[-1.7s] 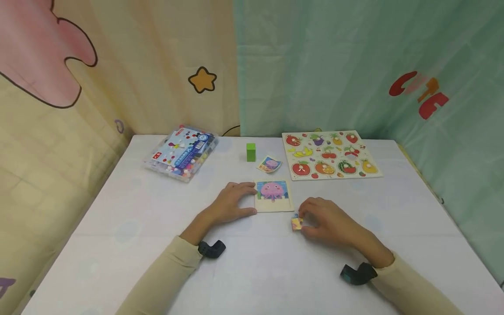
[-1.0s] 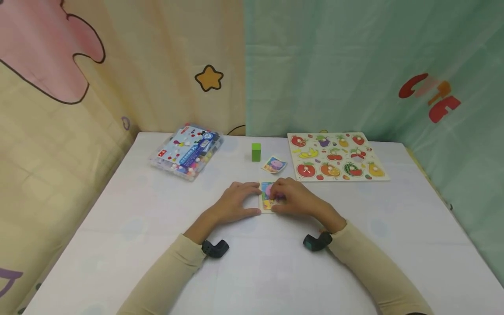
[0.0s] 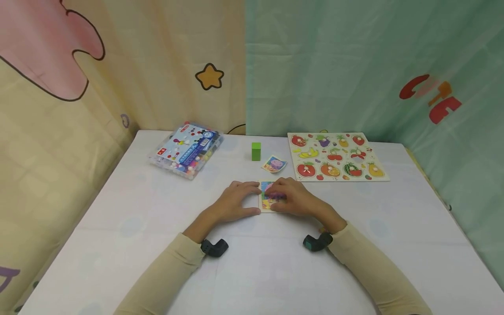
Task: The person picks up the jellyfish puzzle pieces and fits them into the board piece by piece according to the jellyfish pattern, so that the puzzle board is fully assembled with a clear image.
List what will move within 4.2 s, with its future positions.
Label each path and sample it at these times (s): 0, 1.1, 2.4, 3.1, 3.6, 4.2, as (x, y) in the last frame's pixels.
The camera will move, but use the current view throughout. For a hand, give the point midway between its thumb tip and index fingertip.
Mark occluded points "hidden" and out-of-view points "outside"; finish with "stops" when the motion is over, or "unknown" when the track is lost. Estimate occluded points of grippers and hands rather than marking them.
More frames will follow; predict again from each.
orange and pink puzzle piece: hidden hidden (326, 233) (327, 232) (326, 230) (284, 201)
right hand: (267, 203) (266, 203) (326, 234) (328, 236) (328, 233) (288, 204)

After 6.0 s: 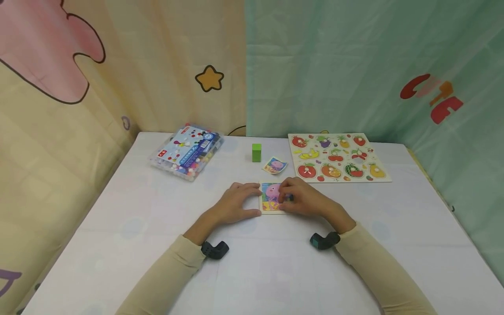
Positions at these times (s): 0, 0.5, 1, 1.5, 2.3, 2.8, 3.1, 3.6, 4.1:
blue and yellow puzzle piece: (356, 246) (356, 246) (356, 246) (356, 246) (352, 233) (351, 233) (351, 232) (350, 229) (346, 226)
right hand: (279, 207) (290, 204) (342, 238) (357, 249) (359, 233) (354, 238) (351, 237) (352, 234) (347, 230)

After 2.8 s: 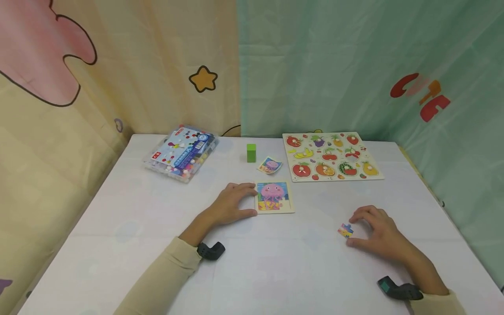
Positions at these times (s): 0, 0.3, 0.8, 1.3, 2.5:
blue and yellow puzzle piece: (346, 230) (346, 230) (344, 226) (341, 223) (283, 205)
right hand: (349, 235) (346, 234) (347, 231) (342, 227) (287, 207)

